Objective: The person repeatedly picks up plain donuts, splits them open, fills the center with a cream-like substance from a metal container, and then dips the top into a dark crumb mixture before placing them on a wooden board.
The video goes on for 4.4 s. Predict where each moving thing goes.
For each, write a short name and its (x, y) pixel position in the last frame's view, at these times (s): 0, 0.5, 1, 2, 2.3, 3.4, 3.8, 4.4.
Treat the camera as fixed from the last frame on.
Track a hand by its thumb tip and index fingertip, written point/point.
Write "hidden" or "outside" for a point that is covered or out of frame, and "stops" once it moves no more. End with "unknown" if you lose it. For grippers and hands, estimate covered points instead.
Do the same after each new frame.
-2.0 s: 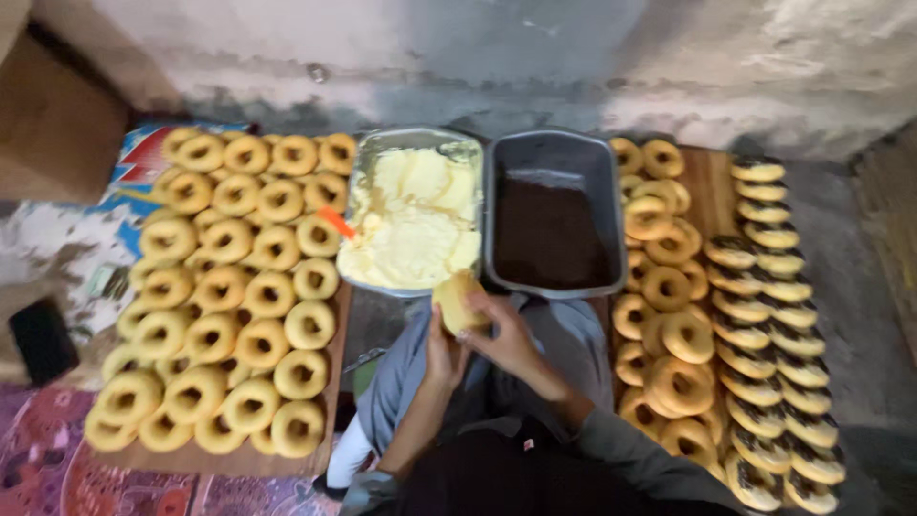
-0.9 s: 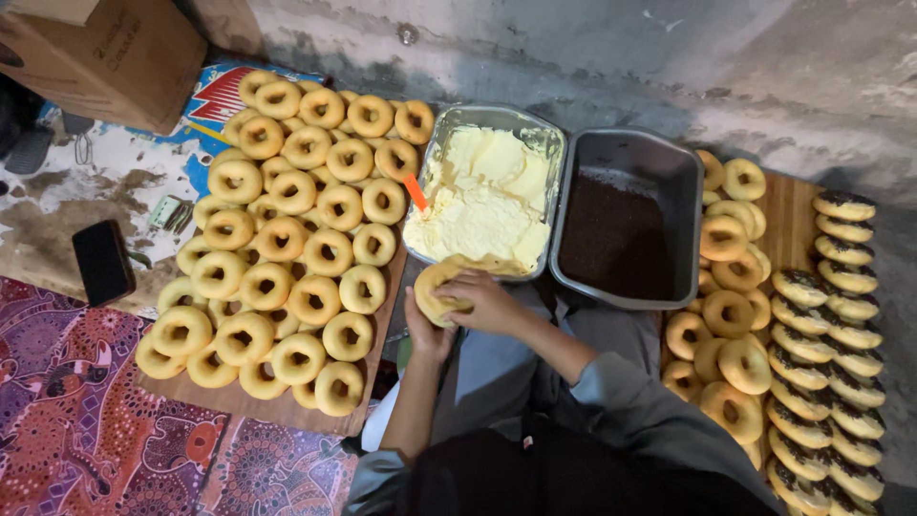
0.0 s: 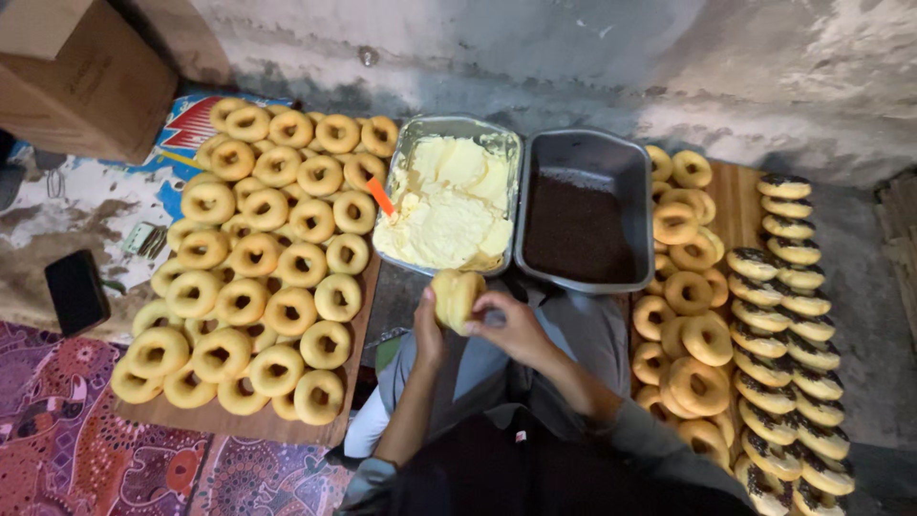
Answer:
ring donut: (466, 301) (524, 282) (495, 299) (600, 244) (728, 259) (757, 244) stops
ring donut: (447, 298) (459, 300) (476, 303) (489, 329) (483, 329) (513, 346) (567, 250) (580, 247)
left hand: (425, 286)/(451, 277) (421, 292)/(453, 277) (458, 288)/(494, 286) (462, 309)/(489, 314) (459, 305)/(486, 315) (512, 309)/(530, 317) (514, 289)/(540, 309) (513, 287)/(541, 306)
right hand: (468, 325)/(472, 307) (512, 309)/(518, 276) (501, 338)/(497, 301) (631, 245)/(621, 235) (756, 271)/(757, 257) (597, 292)/(569, 290) (588, 240)/(581, 234) (603, 237)/(591, 231)

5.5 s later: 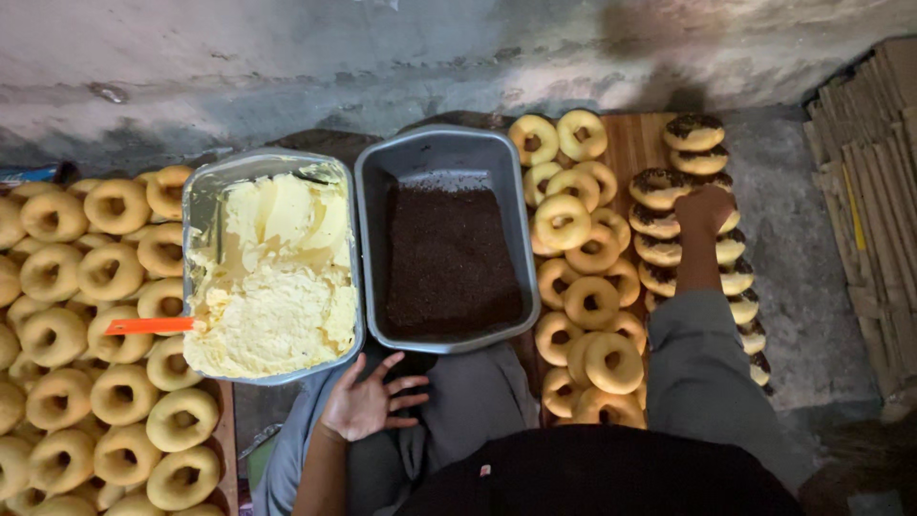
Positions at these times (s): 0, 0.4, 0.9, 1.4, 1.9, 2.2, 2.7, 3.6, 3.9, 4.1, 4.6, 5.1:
ring donut: (613, 363) (611, 358) (590, 310) (324, 419) (217, 438) (207, 438) (211, 439) (312, 413) (358, 405) (363, 399) (371, 384) (386, 383)
ring donut: (590, 302) (590, 302) (500, 334) (393, 371) (252, 331) (234, 393) (253, 415) (440, 268) (444, 279) (457, 279) (657, 186) (653, 151)
left hand: (361, 355)/(404, 357) (363, 356)/(405, 357) (356, 384)/(392, 375) (338, 396)/(340, 378) (194, 425)/(223, 399) (194, 419)/(225, 386) (200, 420)/(240, 389) (287, 387)/(327, 369) (337, 381)/(368, 373) (335, 380)/(368, 372) (331, 369)/(365, 366) (346, 382)/(390, 363)
right hand: (692, 184)/(700, 179) (609, 354)/(623, 324) (577, 301)/(617, 290) (401, 349)/(391, 344) (252, 360)/(229, 348) (250, 425)/(221, 414) (270, 453)/(245, 442) (436, 279)/(437, 250) (448, 298)/(428, 283) (463, 278)/(453, 263) (683, 199)/(691, 181) (675, 149)/(685, 142)

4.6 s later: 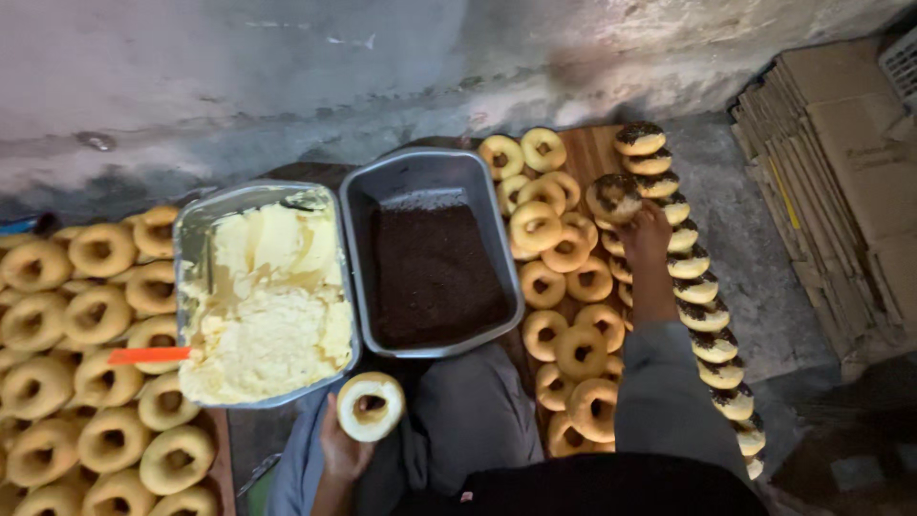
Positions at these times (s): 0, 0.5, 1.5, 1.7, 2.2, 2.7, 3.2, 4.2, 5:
ring donut: (370, 406) (381, 412) (446, 286) (440, 294) (537, 265) (615, 151) (602, 150) stops
ring donut: (613, 199) (607, 171) stops
left hand: (327, 398)/(360, 392) (345, 405)/(386, 383) (374, 370)/(408, 383) (373, 371)/(407, 382) (370, 366)/(410, 375) (369, 366)/(412, 372) (370, 365)/(410, 368) (389, 367)/(424, 372) (388, 388)/(416, 382)
right hand: (637, 208)/(641, 192) (625, 167)/(632, 160) (438, 294)/(435, 275) (431, 313)/(424, 297) (567, 271)/(554, 255) (627, 152)/(640, 138) (618, 154)/(632, 156) (660, 434)/(674, 432) (587, 396)/(628, 391)

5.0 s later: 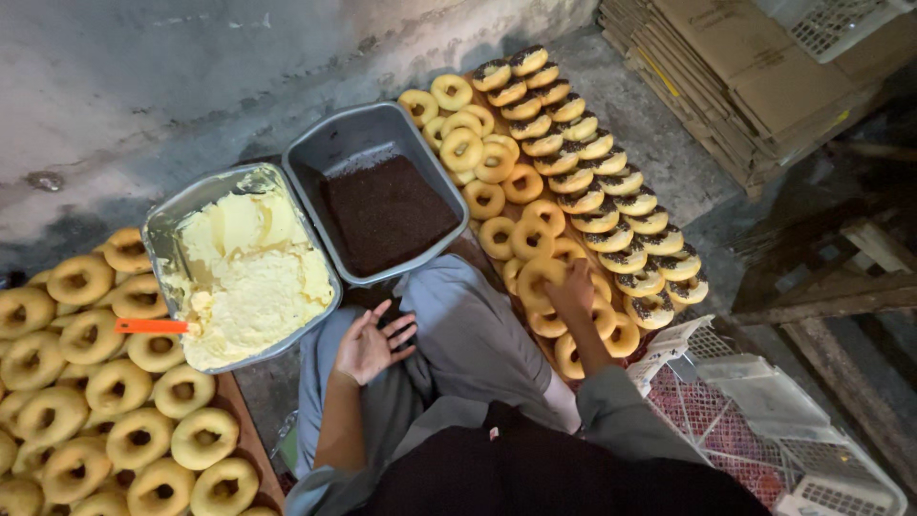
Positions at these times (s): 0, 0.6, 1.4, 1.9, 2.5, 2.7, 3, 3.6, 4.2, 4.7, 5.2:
large golden ring donut: (543, 284) (513, 263) (522, 286) stops
ring donut: (619, 334) (619, 334) (619, 334) (632, 329) (548, 279) (508, 284) (491, 290) (325, 337) (221, 331) (246, 337) (245, 425)
ring donut: hidden hidden hidden hidden hidden (500, 278) (483, 274) (331, 380) (260, 423) (263, 413) (269, 414)
left hand: (366, 313)/(390, 303) (367, 316)/(390, 306) (369, 320)/(390, 306) (369, 323)/(387, 309) (323, 378)/(350, 393) (311, 360)/(350, 388) (302, 356)/(345, 387) (315, 382)/(300, 392) (214, 447)/(241, 413) (221, 437)/(247, 402) (236, 421)/(262, 388)
right hand: (544, 275)/(576, 261) (514, 264)/(528, 256) (579, 327)/(593, 328) (626, 321)/(661, 330) (550, 281)/(583, 266) (511, 284)/(533, 260) (492, 289)/(508, 260) (338, 312)/(334, 310) (247, 351)/(222, 343) (266, 351)/(242, 340) (295, 423)/(256, 415)

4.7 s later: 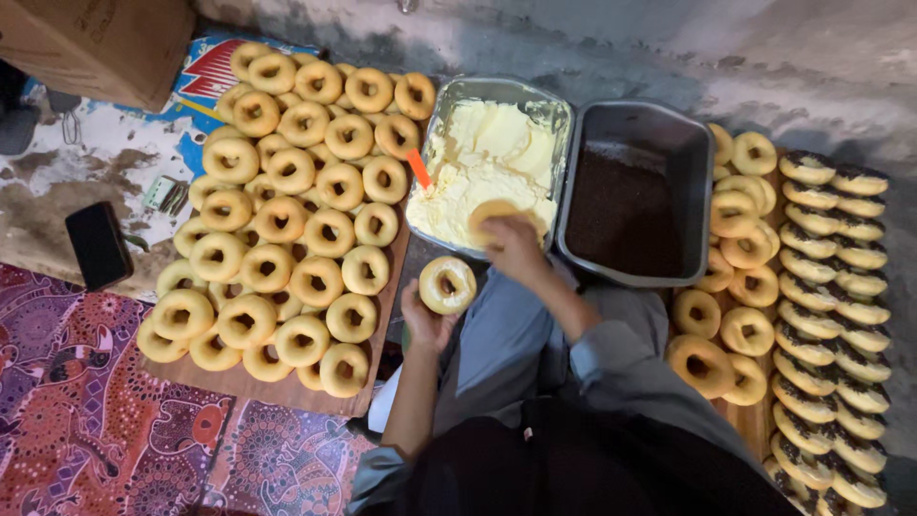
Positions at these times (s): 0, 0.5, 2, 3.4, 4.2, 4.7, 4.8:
ring donut: (496, 225) (470, 292) (607, 300) (693, 265) (778, 487) (823, 492) (823, 492)
ring donut: (447, 285) (451, 289) (511, 294) (526, 315) (531, 311) (568, 344) (572, 348)
left hand: (411, 277)/(443, 268) (430, 275)/(461, 267) (482, 286)/(511, 274) (500, 299)/(528, 297) (508, 294)/(534, 293) (561, 310)/(579, 314) (570, 309)/(581, 313)
right hand: (486, 244)/(480, 223) (481, 315)/(468, 288) (554, 319)/(570, 286) (697, 277)/(686, 260) outside/(795, 504) (693, 364)/(686, 346) (611, 342)/(595, 333)

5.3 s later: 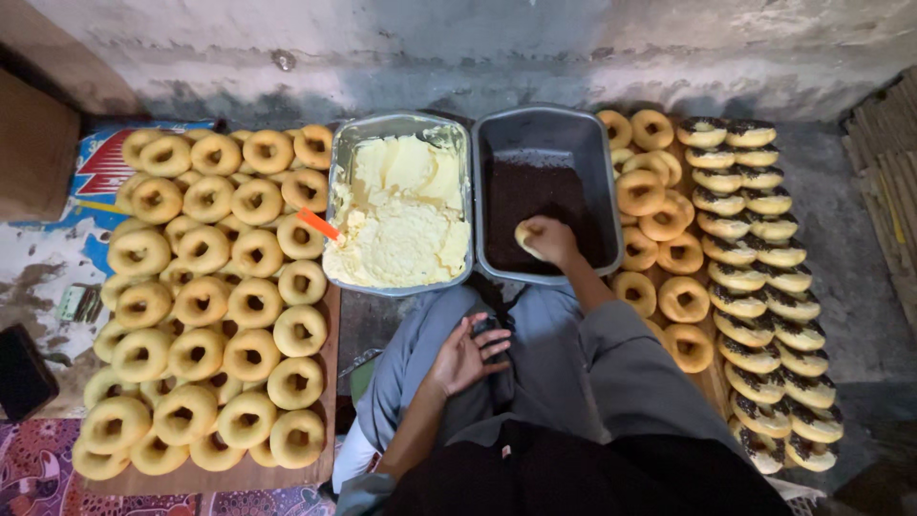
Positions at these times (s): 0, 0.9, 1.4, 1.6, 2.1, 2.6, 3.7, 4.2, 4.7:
ring donut: (533, 236) (728, 412) (718, 406) (719, 404) (726, 414) hidden hidden hidden hidden
ring donut: (686, 347) (686, 347) (686, 347) (686, 347) (684, 335) (687, 284) (388, 292) (396, 234) (402, 246)
ring donut: (683, 300) (683, 300) (683, 300) (683, 300) (683, 300) hidden (380, 331) (374, 325) (388, 310)
left hand: (464, 318)/(485, 316) (468, 313)/(492, 310) (468, 315)/(491, 312) (466, 315)/(489, 312) (464, 314)/(486, 310) (463, 319)/(484, 314) (332, 351)/(351, 326) (317, 345)/(340, 322) (335, 331)/(353, 313)
right hand: (524, 245)/(523, 229) (757, 426)/(776, 423) (702, 419)/(751, 410) (693, 407)/(764, 395) (686, 334)/(723, 346) (698, 275)/(724, 289) (393, 328)/(374, 322) (394, 258)/(375, 246) (392, 275)/(379, 265)

